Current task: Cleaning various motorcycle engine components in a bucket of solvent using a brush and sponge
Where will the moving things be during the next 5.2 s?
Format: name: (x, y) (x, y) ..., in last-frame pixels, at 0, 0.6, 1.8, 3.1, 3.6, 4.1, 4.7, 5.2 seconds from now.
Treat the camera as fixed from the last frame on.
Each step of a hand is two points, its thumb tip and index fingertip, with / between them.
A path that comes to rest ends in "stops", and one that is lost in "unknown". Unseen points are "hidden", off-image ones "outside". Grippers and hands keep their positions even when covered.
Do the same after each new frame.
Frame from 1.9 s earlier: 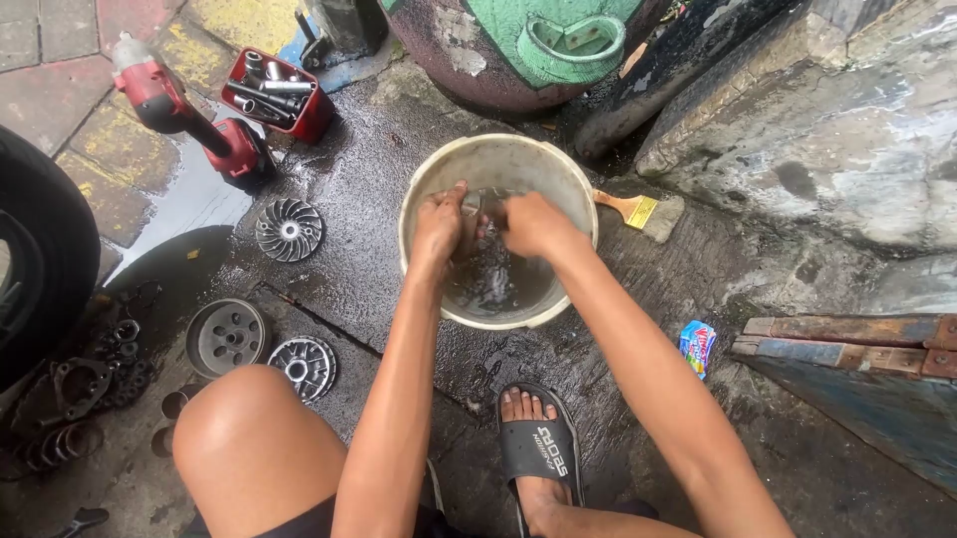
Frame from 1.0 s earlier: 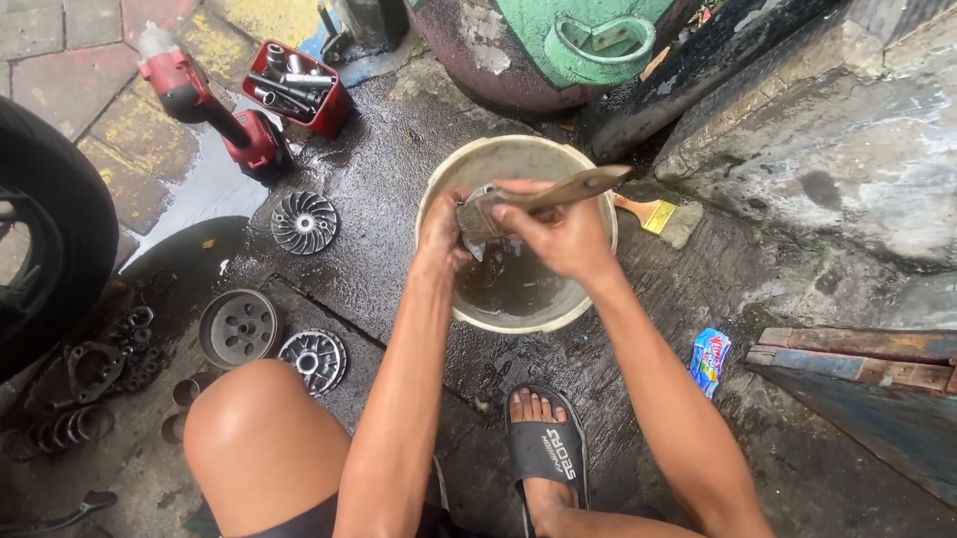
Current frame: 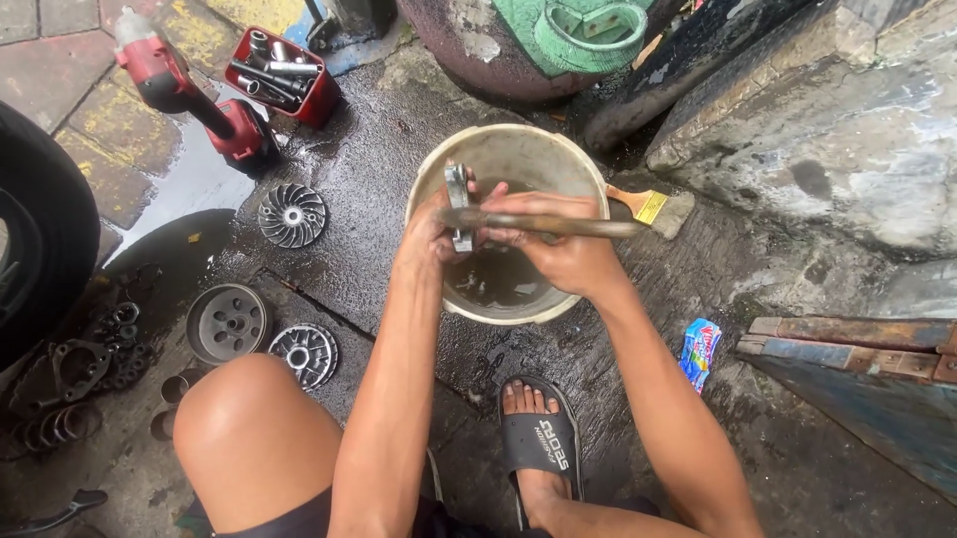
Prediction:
worn wooden-handled brush: (538, 224) (523, 235) (498, 245) (531, 219) (521, 254) (511, 227) (511, 218) (517, 220)
left hand: (455, 177)/(471, 173) (468, 152)/(483, 169) (440, 135)/(482, 150) (450, 139)/(484, 160) (432, 140)/(469, 169) (430, 145)/(465, 173) (426, 144)/(463, 166) (432, 145)/(455, 161)
right hand: (492, 225)/(478, 209) (498, 234)/(487, 223) (493, 281)/(500, 268) (525, 218)/(511, 199) (514, 256)/(493, 243) (494, 231)/(493, 216) (493, 221)/(489, 211) (533, 206)/(521, 193)

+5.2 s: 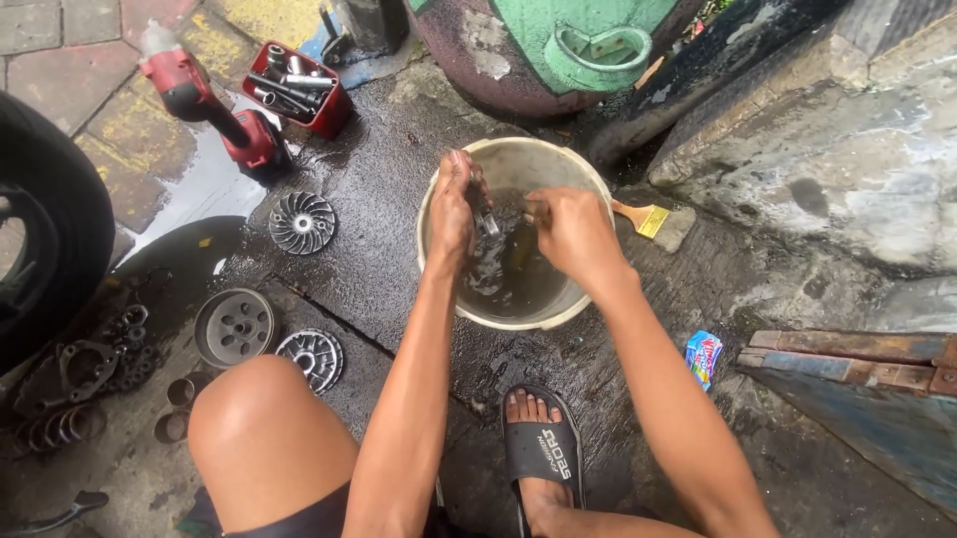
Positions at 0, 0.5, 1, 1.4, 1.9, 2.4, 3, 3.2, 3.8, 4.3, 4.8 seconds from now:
curved metal clutch shoe: (481, 206) (477, 208) (477, 203) (480, 205) (483, 206) (488, 198) (487, 189) (486, 199) (487, 216) (499, 218) (447, 179)
worn wooden-handled brush: (523, 232) (554, 197) (517, 231) (533, 215) (577, 196) (588, 235) (546, 229) (533, 211) hidden hidden hidden
left hand: (444, 158)/(466, 174) (435, 152)/(457, 160) (441, 153)/(466, 161) (440, 153)/(466, 163) (472, 162)/(464, 155) (495, 193)/(485, 173) (514, 193)/(494, 154) (495, 187)/(478, 165) (501, 197)/(493, 193) (488, 196)/(508, 188) (434, 181)/(443, 141)
right hand: (540, 218)/(528, 205) (523, 226)/(520, 214) (520, 237)/(505, 218) (528, 227)/(517, 209) (545, 196)/(545, 189) (588, 243)/(569, 227) (548, 240)/(533, 220) (534, 222)/(531, 208) (672, 348)/(686, 336) (676, 334)/(684, 310) (482, 246)/(490, 224)

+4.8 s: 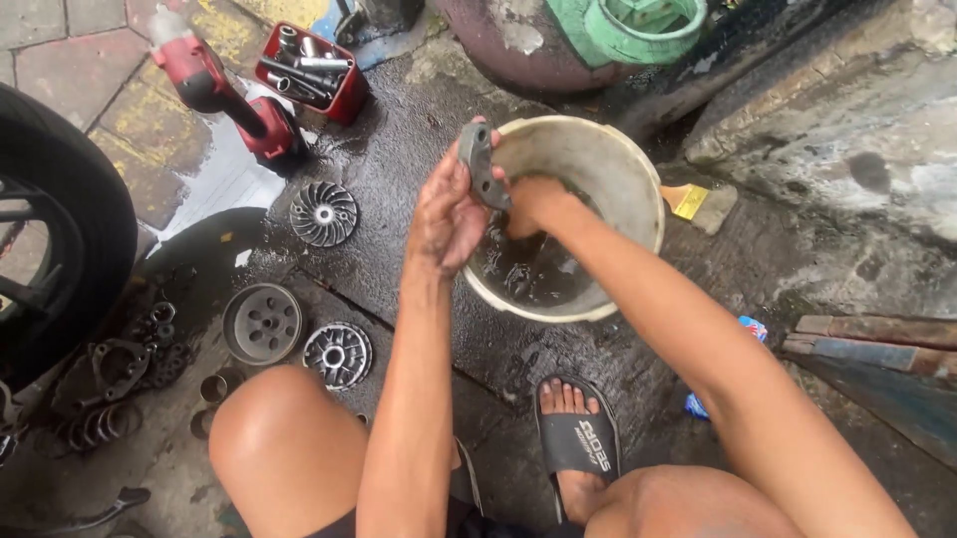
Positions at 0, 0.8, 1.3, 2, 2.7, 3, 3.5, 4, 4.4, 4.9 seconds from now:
curved metal clutch shoe: (481, 166) (503, 168) (496, 159) (501, 184) (512, 199) (510, 204) (507, 218) (485, 224) (488, 222) (494, 221)
small piece of sandpaper: hidden hidden hidden (551, 197) (582, 217) (559, 215) (532, 244) (511, 260) (511, 253) (516, 218)
left hand: (469, 169)/(475, 125) (492, 172)/(504, 132) (489, 160)/(499, 125) (494, 170)/(503, 151) (488, 157)/(528, 162) (491, 161)/(507, 166) (488, 164)/(502, 182) (454, 171)/(486, 201) (455, 177)/(483, 183) (473, 171)/(500, 186)
right hand: (510, 233)/(517, 209) (520, 215)/(528, 202) (500, 207)/(509, 198) (565, 258)/(555, 205) (588, 215)/(572, 222) (563, 231)/(557, 202) (513, 249)/(525, 243) (492, 264)/(505, 264) (501, 253)/(512, 255) (502, 235)/(516, 241)

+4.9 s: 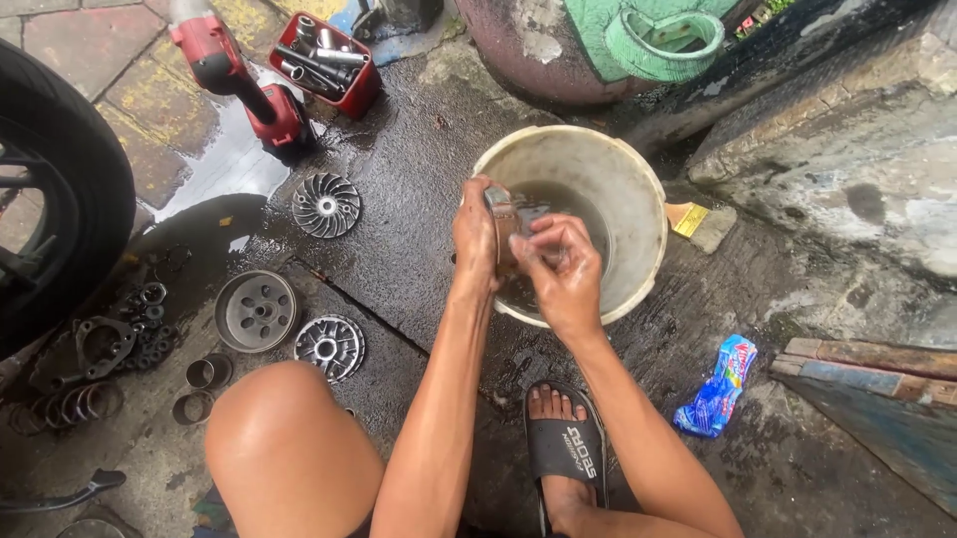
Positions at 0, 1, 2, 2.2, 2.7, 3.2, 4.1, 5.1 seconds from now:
small piece of sandpaper: (528, 224) (528, 236) (534, 242) (520, 244) (516, 243) (516, 259) (522, 215) (513, 216)
right hand: (513, 240)/(526, 246) (504, 249)/(520, 255) (499, 239)/(515, 221) (503, 239)/(513, 226) (486, 240)/(504, 226) (491, 258)/(506, 224) (512, 228)/(519, 236) (511, 217)/(527, 237)

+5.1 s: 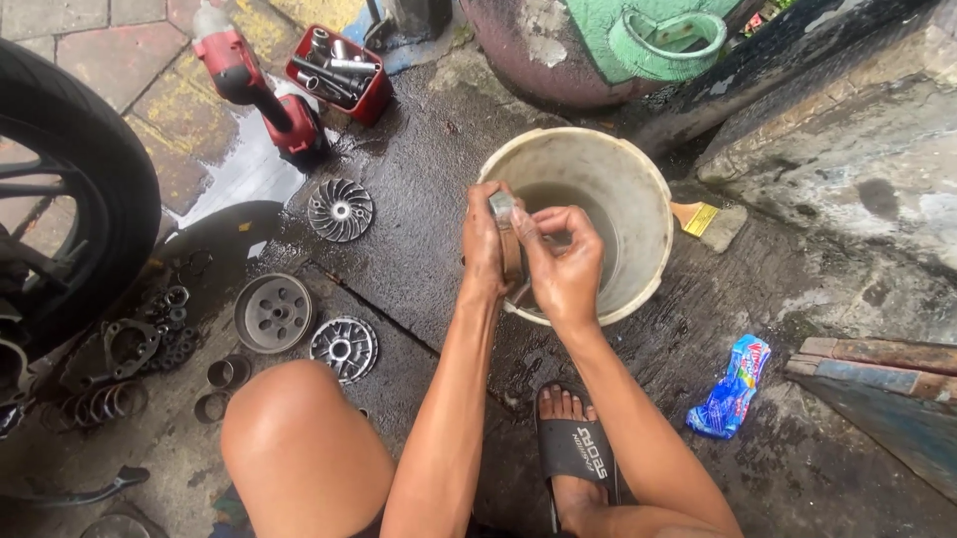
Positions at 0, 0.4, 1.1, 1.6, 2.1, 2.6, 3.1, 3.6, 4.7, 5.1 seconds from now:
curved metal clutch shoe: (505, 230) (506, 221) (507, 218) (496, 219) (505, 214) (516, 222) (516, 222) (519, 218) (542, 225) (535, 227)
small piece of sandpaper: (522, 214) (525, 228) (527, 239) (523, 251) (533, 261) (534, 248) (541, 244) (534, 244) (551, 246) (557, 246)
left hand: (491, 179)/(516, 196) (493, 173)/(517, 195) (489, 171)/(517, 195) (471, 173)/(497, 194) (478, 170)/(507, 187) (475, 164)/(513, 184) (489, 175)/(512, 191) (488, 170)/(513, 184) (526, 176)/(550, 205) (515, 176)/(542, 206)
right hand: (519, 215)/(536, 234) (511, 225)/(528, 246) (500, 234)/(524, 242) (512, 247)/(520, 242) (524, 243)/(525, 240) (528, 248)/(539, 246) (527, 239)/(537, 244) (519, 240)/(533, 246) (553, 217)/(556, 208) (530, 240)/(542, 216)

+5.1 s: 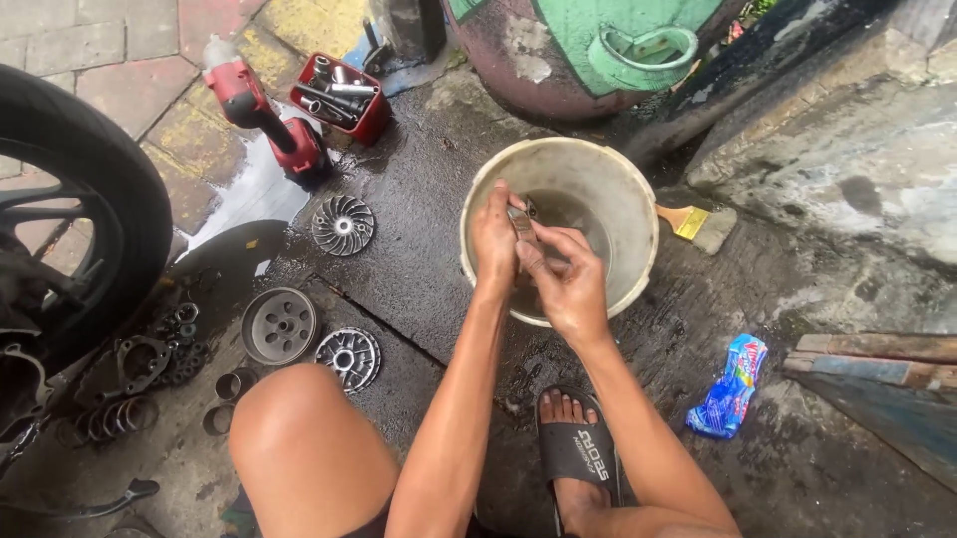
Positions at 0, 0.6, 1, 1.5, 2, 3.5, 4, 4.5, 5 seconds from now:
right hand: (516, 246)/(528, 223) (514, 249)/(516, 233) (513, 247)/(521, 236) (531, 244)/(530, 243) stops

